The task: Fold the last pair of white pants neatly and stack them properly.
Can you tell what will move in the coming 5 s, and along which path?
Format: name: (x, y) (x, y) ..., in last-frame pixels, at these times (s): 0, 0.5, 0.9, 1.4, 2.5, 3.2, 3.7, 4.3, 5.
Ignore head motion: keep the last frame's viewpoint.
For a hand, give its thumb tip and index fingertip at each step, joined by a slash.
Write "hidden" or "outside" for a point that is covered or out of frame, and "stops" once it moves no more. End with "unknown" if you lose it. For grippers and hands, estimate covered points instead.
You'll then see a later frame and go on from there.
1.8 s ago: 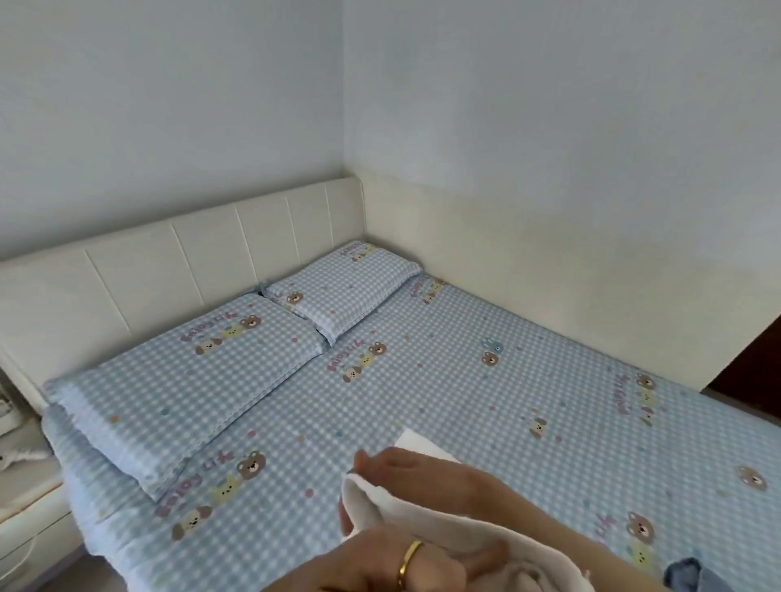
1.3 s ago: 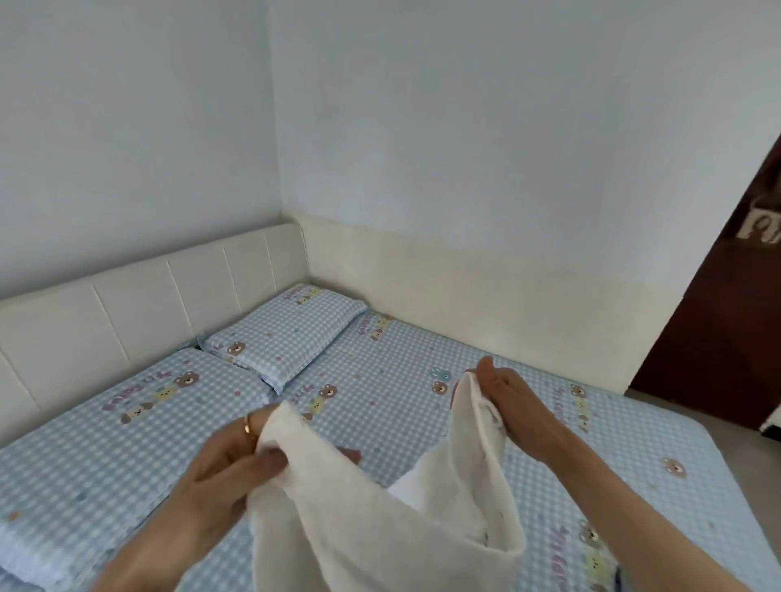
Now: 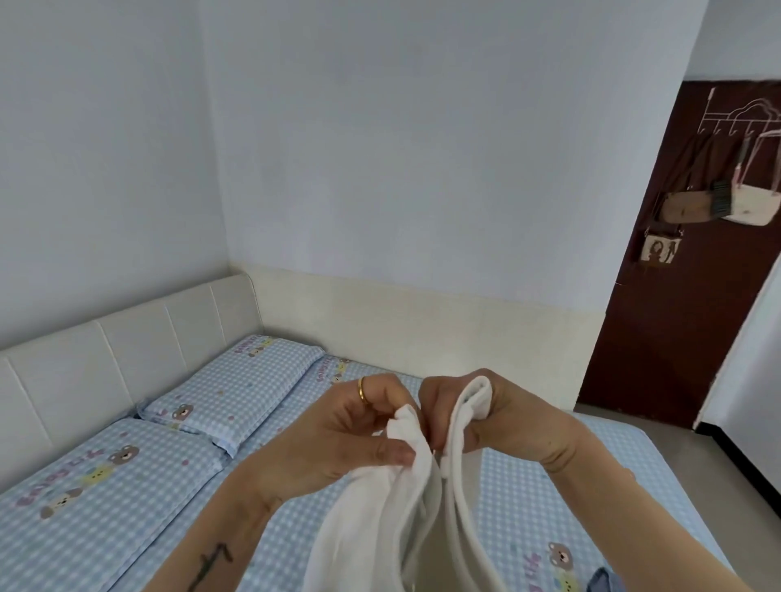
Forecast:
white pants: (403, 519) (426, 514) (395, 518) (311, 470) (330, 570) outside outside outside outside
left hand: (418, 451)/(417, 425) (395, 405)/(379, 408) (370, 439)/(365, 427) (286, 399)/(273, 404) (388, 514)/(383, 509) outside outside outside outside
right hand: (425, 428)/(419, 421) (427, 395)/(416, 360) (396, 445)/(425, 442) (300, 379)/(326, 380) (421, 491)/(408, 490) outside outside outside outside/(233, 587)

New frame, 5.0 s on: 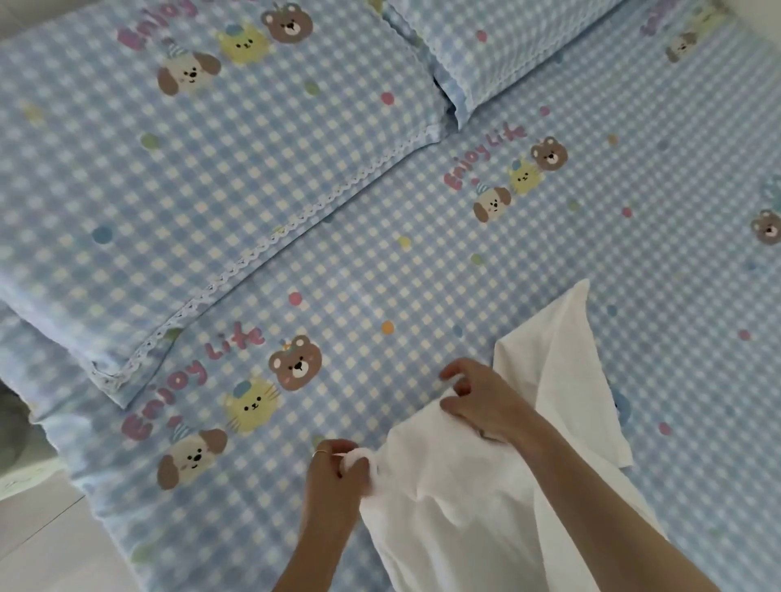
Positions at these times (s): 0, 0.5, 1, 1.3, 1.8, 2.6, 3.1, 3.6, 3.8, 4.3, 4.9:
white pants: (512, 488) (412, 432) (378, 431) (383, 398) (419, 425) (488, 462) (392, 417) (287, 402) (318, 393) (355, 375) (390, 424)
left hand: (359, 463)/(356, 452) (284, 390)/(282, 380) (234, 398)/(235, 399) (236, 386)/(235, 385) (280, 406)/(263, 375) (422, 373)/(399, 330) (270, 391)/(265, 358) (171, 439)/(185, 453) (183, 424)/(191, 405) (222, 364)/(218, 370) (229, 372)/(202, 350)
right hand: (444, 398)/(439, 374) (381, 327)/(390, 329) (326, 348)/(344, 333) (357, 286)/(369, 286) (542, 359)/(590, 333) (386, 467)/(356, 441) (458, 336)/(487, 321) (331, 356)/(319, 362) (370, 311)/(375, 290) (399, 269)/(389, 259) (474, 391)/(496, 361)

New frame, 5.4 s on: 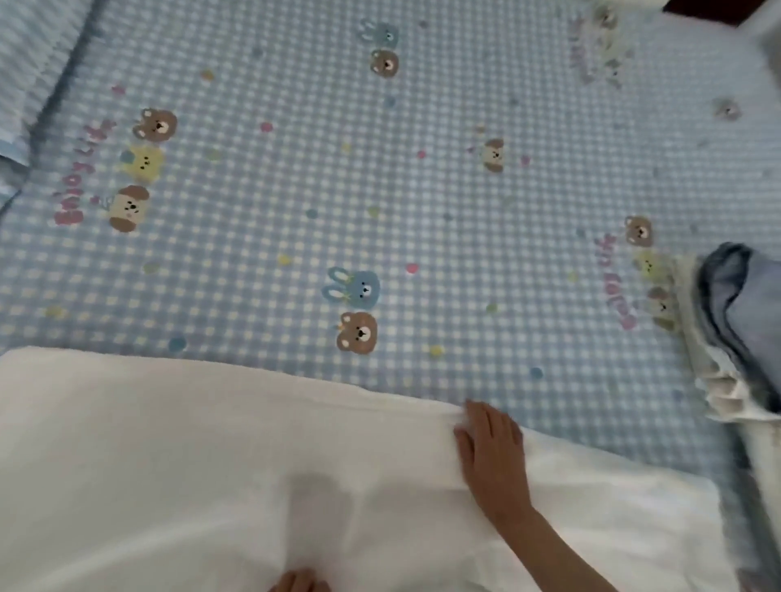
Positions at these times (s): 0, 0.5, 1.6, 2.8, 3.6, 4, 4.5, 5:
white pants: (354, 482) (428, 506) (503, 541) (232, 491) (113, 492) (101, 509) (336, 518) (416, 527)
right hand: (461, 428)/(467, 409) outside/(631, 552) (716, 549)/(718, 534) (393, 512)/(404, 474) (23, 401)/outside (46, 410)/(32, 395) (429, 409)/(376, 422) (573, 490)/(523, 459)

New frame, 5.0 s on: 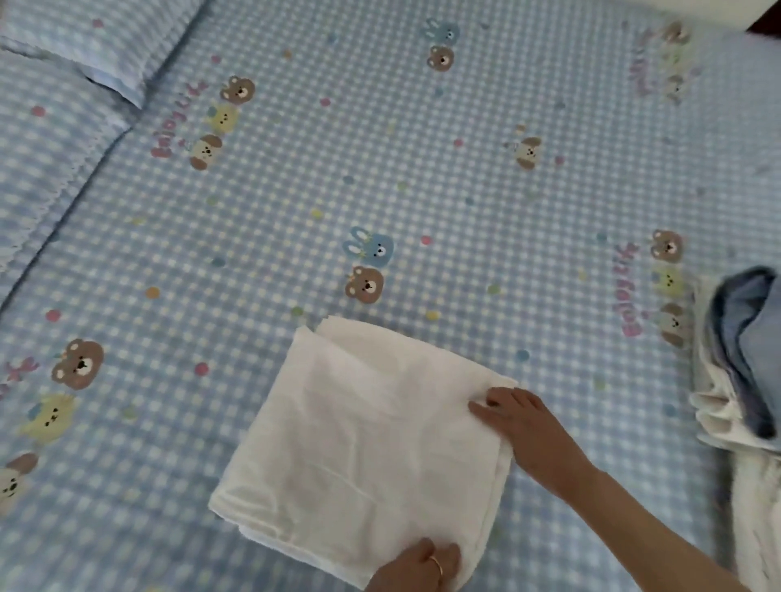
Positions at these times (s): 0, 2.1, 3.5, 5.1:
white pants: (372, 446) (339, 403) (671, 497) outside
left hand: (442, 538)/(457, 517) (230, 432)/(246, 463) (545, 451)/(519, 381) outside
right hand: (524, 454)/(481, 415) (318, 279)/(333, 296) outside unknown

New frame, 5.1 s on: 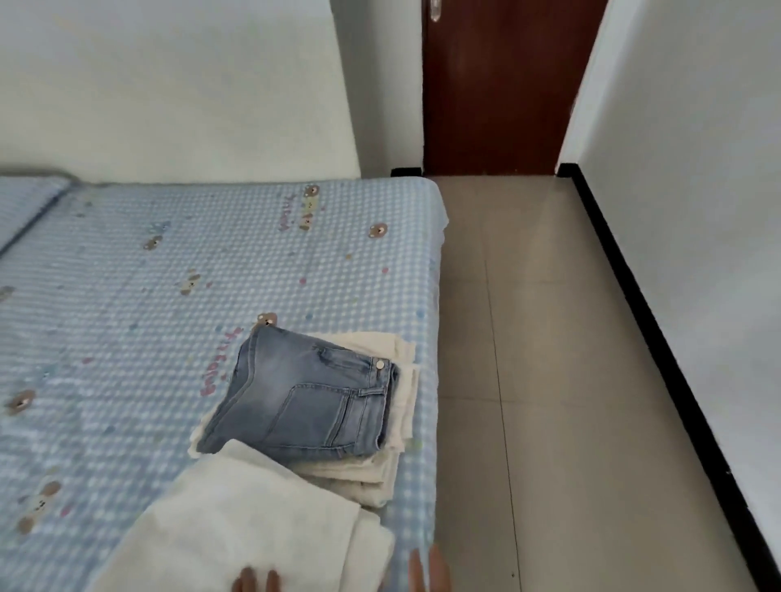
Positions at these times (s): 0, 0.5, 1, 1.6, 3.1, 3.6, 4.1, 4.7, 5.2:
white pants: (250, 531) (210, 569) stops
clothes stack topped with denim shorts: (317, 409) (317, 409) (302, 401) (338, 352) (356, 205) (351, 200) (366, 198) stops
left hand: (165, 591)/(178, 534) (333, 396)/(312, 389) (317, 392)/(281, 409) (344, 380)/(306, 410) (354, 200)/(351, 214) (362, 221)/(360, 231) (355, 326)/(354, 332) outside outside

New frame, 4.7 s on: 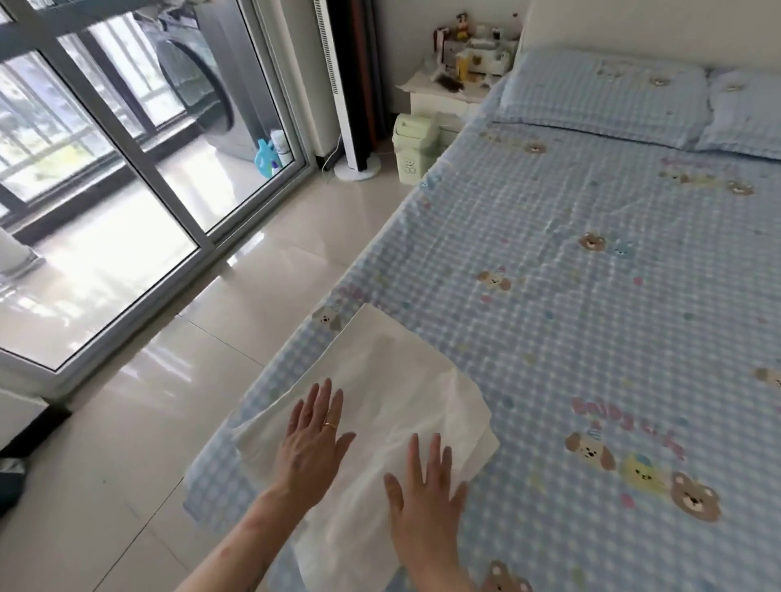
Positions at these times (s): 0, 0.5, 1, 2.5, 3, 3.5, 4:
white pants: (372, 433) (372, 433) (380, 438) (432, 450) outside outside outside
left hand: (352, 425)/(331, 382) (358, 413)/(344, 381) (347, 393)/(329, 384) (399, 422)/(401, 400) outside/(723, 558) outside outside
right hand: (390, 468)/(427, 433) (380, 437)/(401, 426) (407, 452)/(451, 474) (496, 488)/(522, 517) outside outside outside

